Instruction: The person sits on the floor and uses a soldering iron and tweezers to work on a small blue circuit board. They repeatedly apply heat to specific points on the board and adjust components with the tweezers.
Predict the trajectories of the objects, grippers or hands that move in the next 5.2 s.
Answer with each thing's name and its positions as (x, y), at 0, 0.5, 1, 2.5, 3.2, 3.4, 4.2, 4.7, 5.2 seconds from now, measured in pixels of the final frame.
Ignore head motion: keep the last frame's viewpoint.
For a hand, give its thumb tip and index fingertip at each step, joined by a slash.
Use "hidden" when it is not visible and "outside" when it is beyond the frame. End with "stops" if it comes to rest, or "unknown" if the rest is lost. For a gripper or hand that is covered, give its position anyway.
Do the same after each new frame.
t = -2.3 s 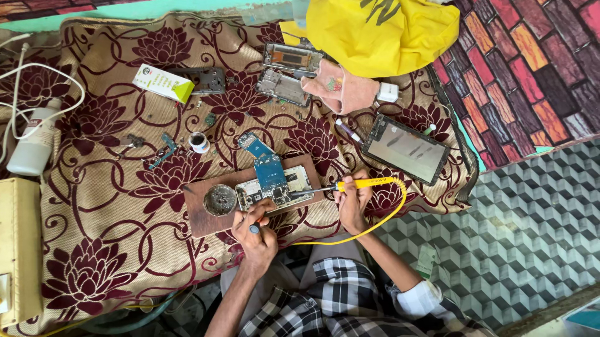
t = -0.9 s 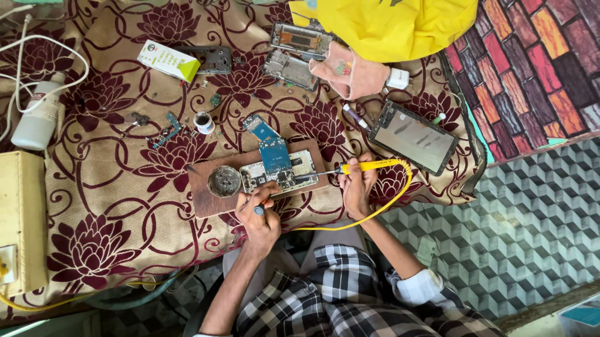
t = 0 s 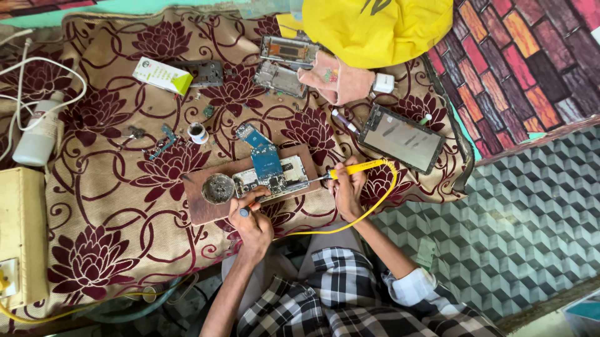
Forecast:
yellow soldering iron: (336, 173) (294, 157) (246, 163) (246, 161) (287, 157) (330, 159) (344, 173) stops
small orange screwdriver with grey cap: (248, 210) (266, 212) (270, 214) (268, 215) (263, 213) (262, 214) (254, 207) stops
left hand: (252, 210)/(257, 203) (264, 213)/(269, 195) (272, 215)/(270, 196) (270, 215)/(268, 204) (263, 213)/(270, 197) (263, 215)/(270, 196) (258, 206)/(262, 202) (258, 210)/(261, 192) (257, 209)/(262, 189)
right hand: (341, 164)/(341, 171) (285, 158)/(283, 156) (232, 167)/(242, 165) (234, 162)/(243, 168) (288, 153)/(285, 156) (338, 157)/(330, 154) (349, 166)/(346, 169) (348, 169)/(345, 172) (346, 168)/(348, 174)

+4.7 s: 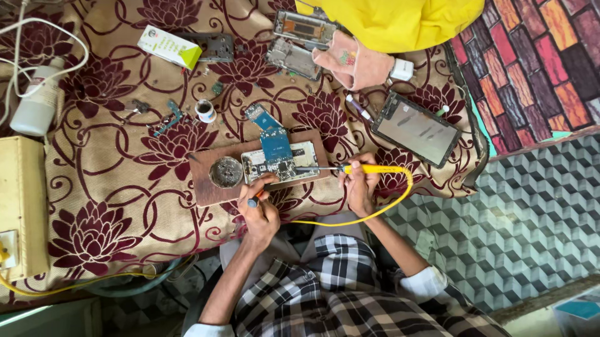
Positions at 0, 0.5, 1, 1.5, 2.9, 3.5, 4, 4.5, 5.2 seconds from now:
yellow soldering iron: (350, 169) (347, 168) (349, 167) (349, 167) (342, 170) (328, 170) (318, 166) (310, 151) (287, 161)
small orange screwdriver with grey cap: (256, 198) (257, 198) (258, 198) (257, 198) (258, 198) (290, 199) hidden hidden hidden
yellow cloth bag: (401, 19) (401, 19) (401, 19) (401, 19) (401, 19) (401, 19) (401, 19) (401, 19) outside
left hand: (260, 200)/(265, 182) (259, 199)/(266, 179) (260, 199)/(268, 178) (260, 196)/(267, 179) (258, 196)/(267, 180) (271, 192)/(291, 175) (260, 192)/(284, 164) (316, 155)/(322, 139) (289, 163)/(303, 148)
right hand: (356, 163)/(353, 166) (354, 162)/(355, 169) (355, 162)/(353, 169) (355, 162)/(357, 167) (346, 163)/(349, 170) (326, 161)/(335, 172) (303, 164)/(316, 166) (306, 176)/(304, 155) outside

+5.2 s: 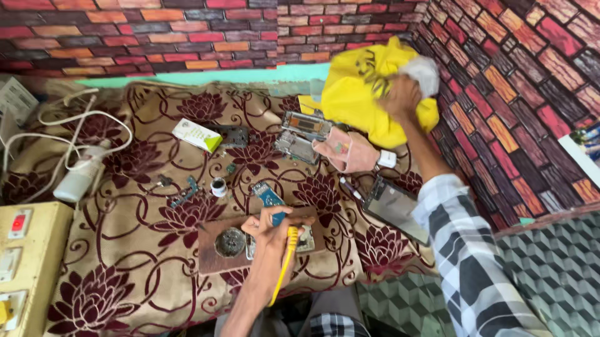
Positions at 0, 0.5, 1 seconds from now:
yellow soldering iron: (292, 232) (288, 229) (279, 231)
yellow cloth bag: (380, 92) (404, 79) (431, 64)
right hand: (377, 98)/(392, 75) (430, 69)/(448, 47) (424, 71)/(446, 46)

